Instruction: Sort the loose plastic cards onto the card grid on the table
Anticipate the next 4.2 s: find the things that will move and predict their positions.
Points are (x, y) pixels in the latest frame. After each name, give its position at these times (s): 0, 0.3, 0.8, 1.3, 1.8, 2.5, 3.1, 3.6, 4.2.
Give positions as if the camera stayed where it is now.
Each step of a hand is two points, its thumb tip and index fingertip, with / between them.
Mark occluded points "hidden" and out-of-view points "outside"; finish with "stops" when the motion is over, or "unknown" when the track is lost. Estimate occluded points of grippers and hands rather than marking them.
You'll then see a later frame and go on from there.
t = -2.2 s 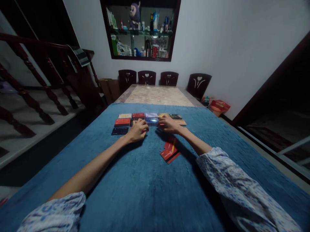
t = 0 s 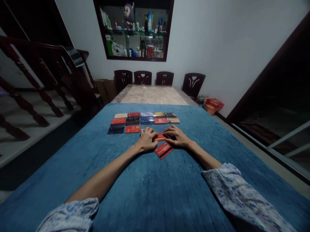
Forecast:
red card with gold stripe: (160, 138) (160, 136) (161, 132) (159, 133) (160, 132) (158, 131) stops
left hand: (156, 140)/(158, 138) (157, 138)/(158, 138) (155, 134)/(158, 134) (150, 134)/(157, 128) (150, 134)/(156, 128) (151, 136)/(155, 126) (153, 137)/(155, 126) (152, 136)/(155, 126) (150, 137)/(154, 127)
right hand: (165, 140)/(162, 137) (165, 137)/(162, 136) (167, 131)/(164, 131) (167, 131)/(163, 129) (165, 135)/(161, 128) (165, 135)/(160, 125) (164, 136)/(160, 125) (164, 136)/(161, 125) (161, 137)/(158, 127)

